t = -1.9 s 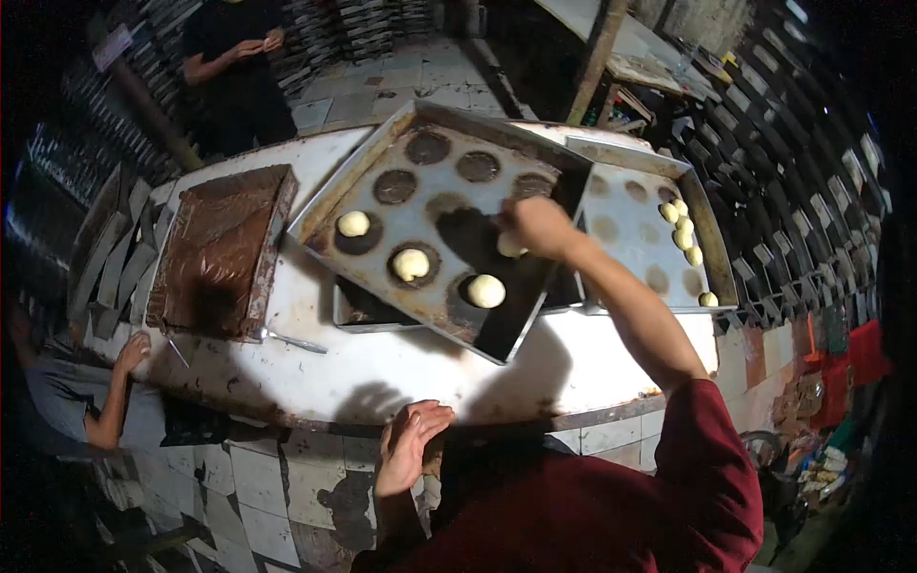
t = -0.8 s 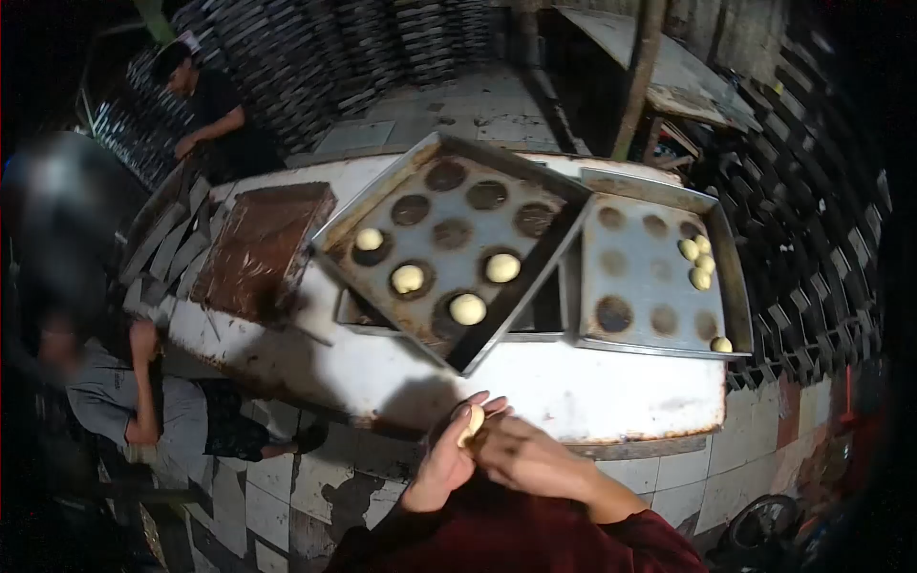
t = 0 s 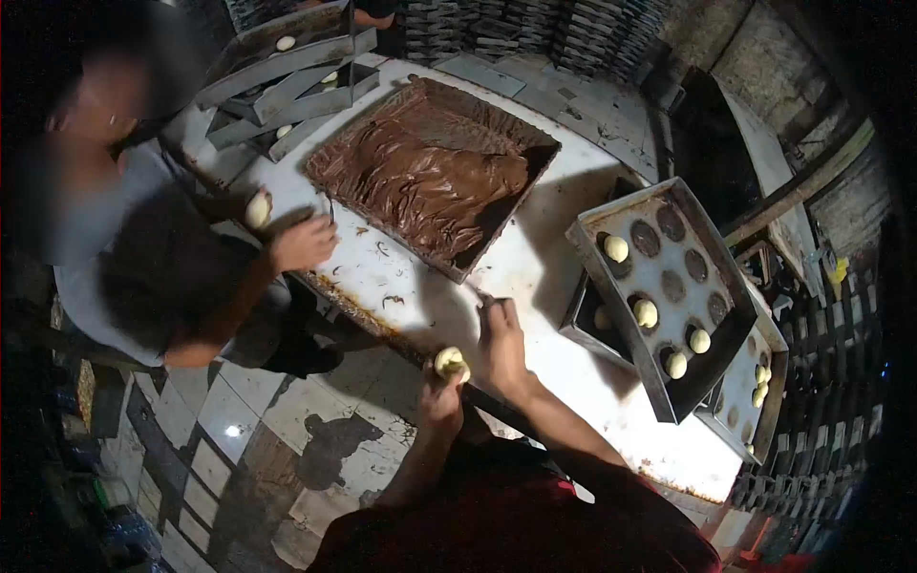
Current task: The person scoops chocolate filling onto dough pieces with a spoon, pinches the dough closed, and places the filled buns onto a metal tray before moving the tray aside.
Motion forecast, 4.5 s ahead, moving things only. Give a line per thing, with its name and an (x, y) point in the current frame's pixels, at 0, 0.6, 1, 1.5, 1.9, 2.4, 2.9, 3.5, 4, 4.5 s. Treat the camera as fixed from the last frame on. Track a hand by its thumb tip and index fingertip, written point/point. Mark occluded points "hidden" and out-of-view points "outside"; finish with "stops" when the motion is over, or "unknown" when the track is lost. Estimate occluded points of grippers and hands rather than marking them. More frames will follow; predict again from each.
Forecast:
metal spoon: (481, 295) (470, 256) (475, 288) (498, 283) (508, 296) stops
pale dough ball: (450, 364) (447, 337) (436, 286) (504, 333) (649, 423) (705, 470) (681, 445) (736, 257) (680, 276) (680, 276)
pale dough ball: (645, 312) (645, 312) (645, 312) (645, 312) (645, 312) (645, 312) (645, 312) (645, 312) (644, 310) (654, 333)
left hand: (461, 376)/(454, 355) (432, 329)/(447, 321) (403, 283)/(431, 266) (512, 354)/(499, 298) (651, 429)/(659, 404) (706, 473)/(713, 459) (694, 447)/(704, 426) (683, 408)/(688, 383) (628, 391)/(634, 379) (666, 333)/(666, 307)
right hand: (485, 325)/(481, 302) (492, 266)/(489, 260) (499, 309)/(485, 284) (540, 313)/(530, 313) (660, 438)/(668, 427) (711, 476)/(717, 466) (693, 443)/(695, 437) (727, 258)/(736, 254) (649, 316)/(656, 294) (679, 332)/(669, 334)

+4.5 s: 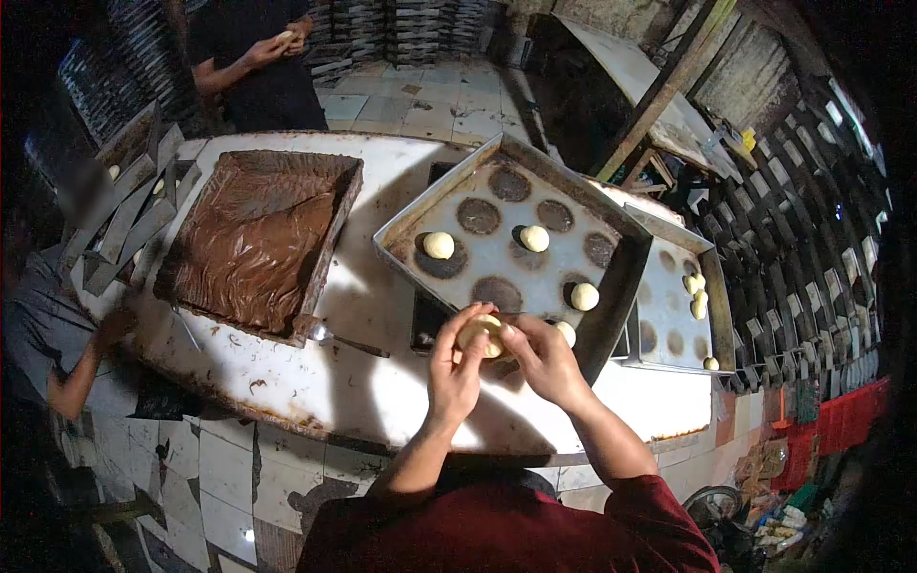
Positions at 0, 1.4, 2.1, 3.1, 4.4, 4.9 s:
metal spoon: (347, 341) (347, 341) (347, 341) (347, 341) (339, 323) (333, 329)
pale dough ball: (480, 337) (551, 388) (562, 371) (501, 308) stops
pale dough ball: hidden hidden hidden (675, 262) (349, 459) (297, 402)
left hand: (484, 338)/(478, 306) (587, 404)/(588, 377) (577, 386)/(592, 369) (560, 448)/(565, 417) (355, 462)/(340, 442) (290, 417)/(293, 395)
right hand: (502, 330)/(498, 332) (587, 415)/(595, 404) (608, 419)/(623, 392) (676, 268)/(675, 258) (335, 362)/(334, 342) (271, 328)/(276, 323)

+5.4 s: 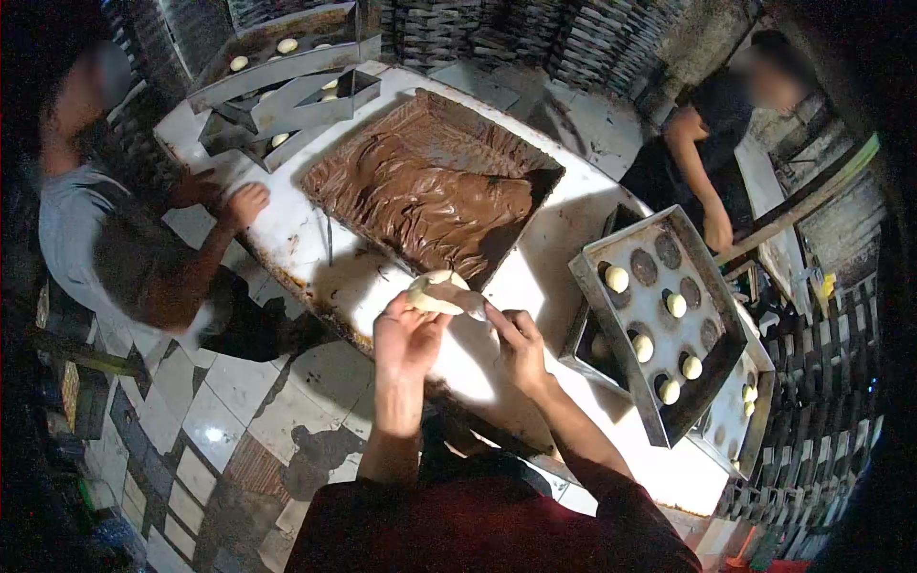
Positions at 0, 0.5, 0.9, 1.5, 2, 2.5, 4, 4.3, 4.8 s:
metal spoon: (474, 305) (493, 306) (498, 317) stops
pale dough ball: (436, 292) (496, 363) (630, 441) (694, 479) (630, 409) (606, 357) (618, 376) (625, 359) (687, 354)
left hand: (409, 292)/(431, 279) (496, 362)/(497, 327) (637, 444)/(642, 419) (712, 482)/(722, 462) (643, 393)/(639, 381) (613, 336)/(614, 335) (630, 361)/(638, 312) (637, 362)/(628, 321) (653, 386)/(653, 388)
right hand: (500, 338)/(490, 309) (515, 335)/(506, 349) (656, 444)/(658, 439) (703, 483)/(707, 476) (643, 438)/(653, 426) (615, 378)/(624, 363) (625, 386)/(634, 360) (637, 380)/(651, 373) (690, 364)/(709, 337)

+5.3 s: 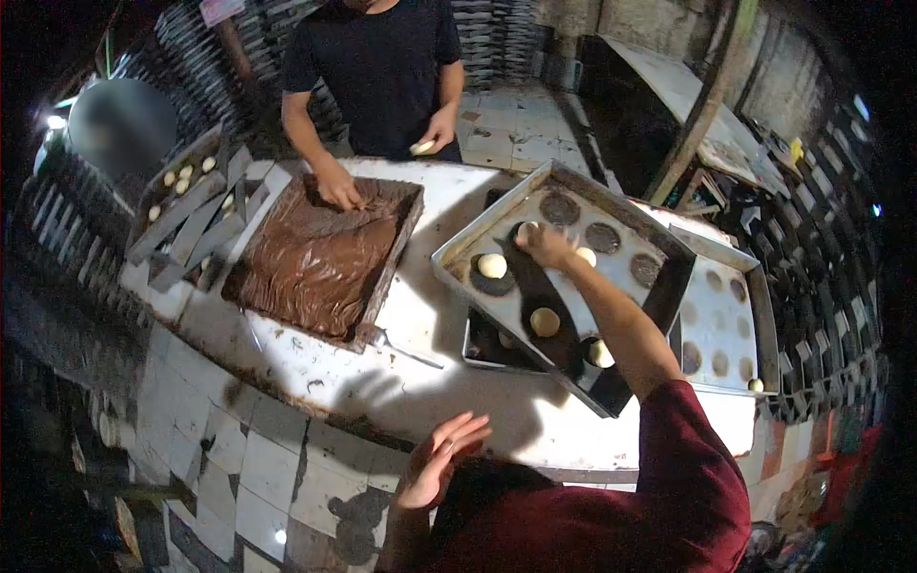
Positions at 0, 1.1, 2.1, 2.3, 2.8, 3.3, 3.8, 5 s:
metal spoon: (405, 351) (405, 351) (405, 351) (405, 351) (346, 335) (353, 335) (360, 336) (339, 387)
pale dough ball: (755, 385) hidden (446, 426) (383, 422) (431, 401) (382, 398) (346, 358) (413, 431)
left hand: (449, 445)/(471, 415) (559, 453)/(558, 449) (421, 444)/(438, 419) (336, 420)/(344, 398) (311, 370)/(318, 360) (260, 356)/(277, 353) (224, 324)/(243, 311) (348, 449)/(350, 430)
right hand: (527, 246)/(537, 225) (765, 373)/(769, 366) (458, 381)/(453, 379) (379, 339)/(396, 316) (333, 338)/(324, 320) (302, 316)/(306, 307) (364, 356)/(343, 331) (359, 459)/(363, 449)

